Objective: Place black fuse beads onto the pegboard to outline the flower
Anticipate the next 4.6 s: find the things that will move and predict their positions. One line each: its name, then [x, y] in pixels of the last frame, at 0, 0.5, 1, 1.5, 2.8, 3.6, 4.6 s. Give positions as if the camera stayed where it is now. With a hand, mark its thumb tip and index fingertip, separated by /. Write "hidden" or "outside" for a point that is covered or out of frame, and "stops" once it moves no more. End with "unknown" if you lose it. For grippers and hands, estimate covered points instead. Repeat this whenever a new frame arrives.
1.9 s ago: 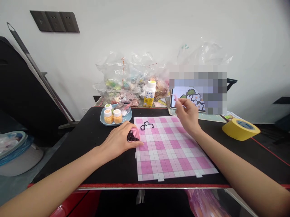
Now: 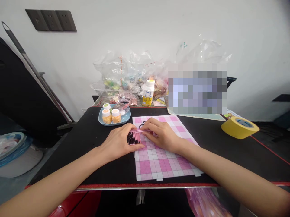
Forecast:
pink bead-placing tool: [142, 132] [142, 132] [142, 131] [145, 128] [152, 126] stops
right hand: [145, 133]/[142, 132] [144, 132]/[141, 132] [144, 132]/[141, 131] [146, 129]/[144, 128] [151, 128]/[150, 127] stops

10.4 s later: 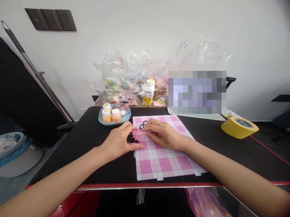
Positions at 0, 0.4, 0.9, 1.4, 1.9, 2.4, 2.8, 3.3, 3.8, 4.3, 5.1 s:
pink bead-placing tool: [144, 133] [144, 134] [144, 133] [144, 133] [144, 133] [144, 134] [151, 126] [151, 126] [150, 127] [150, 126] [144, 134]
right hand: [148, 134]/[141, 133] [148, 135]/[142, 134] [148, 134]/[142, 133] [147, 135]/[142, 134] [147, 135]/[142, 134] [147, 135]/[142, 134] [153, 128]/[148, 127] [153, 128]/[149, 127] [152, 128]/[149, 127] [152, 128]/[148, 127] [147, 136]/[142, 134]

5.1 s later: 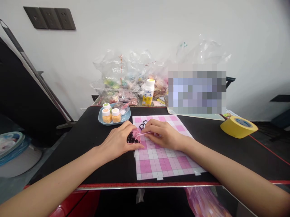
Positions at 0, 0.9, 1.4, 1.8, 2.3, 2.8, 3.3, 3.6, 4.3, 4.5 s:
pink bead-placing tool: [144, 134] [145, 132] [150, 127] [151, 126] [155, 123] [152, 125] [151, 126] stops
right hand: [147, 136]/[142, 134] [147, 134]/[143, 133] [152, 129]/[147, 129] [153, 128]/[150, 128] [154, 125]/[153, 125] [152, 127]/[150, 126] [152, 128]/[150, 127] stops

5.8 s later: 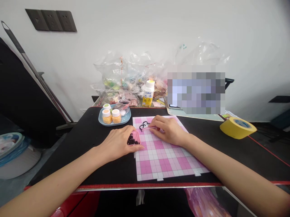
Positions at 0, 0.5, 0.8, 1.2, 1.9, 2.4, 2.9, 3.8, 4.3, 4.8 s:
pink bead-placing tool: [150, 127] [150, 127] [150, 127] [149, 127] [143, 132] [142, 132] [146, 127] [149, 127] stops
right hand: [152, 129]/[149, 129] [152, 129]/[149, 128] [152, 129]/[150, 128] [152, 130]/[148, 129] [146, 134]/[142, 133] [145, 133]/[141, 131] [150, 129]/[145, 128] [151, 128]/[149, 128] stops

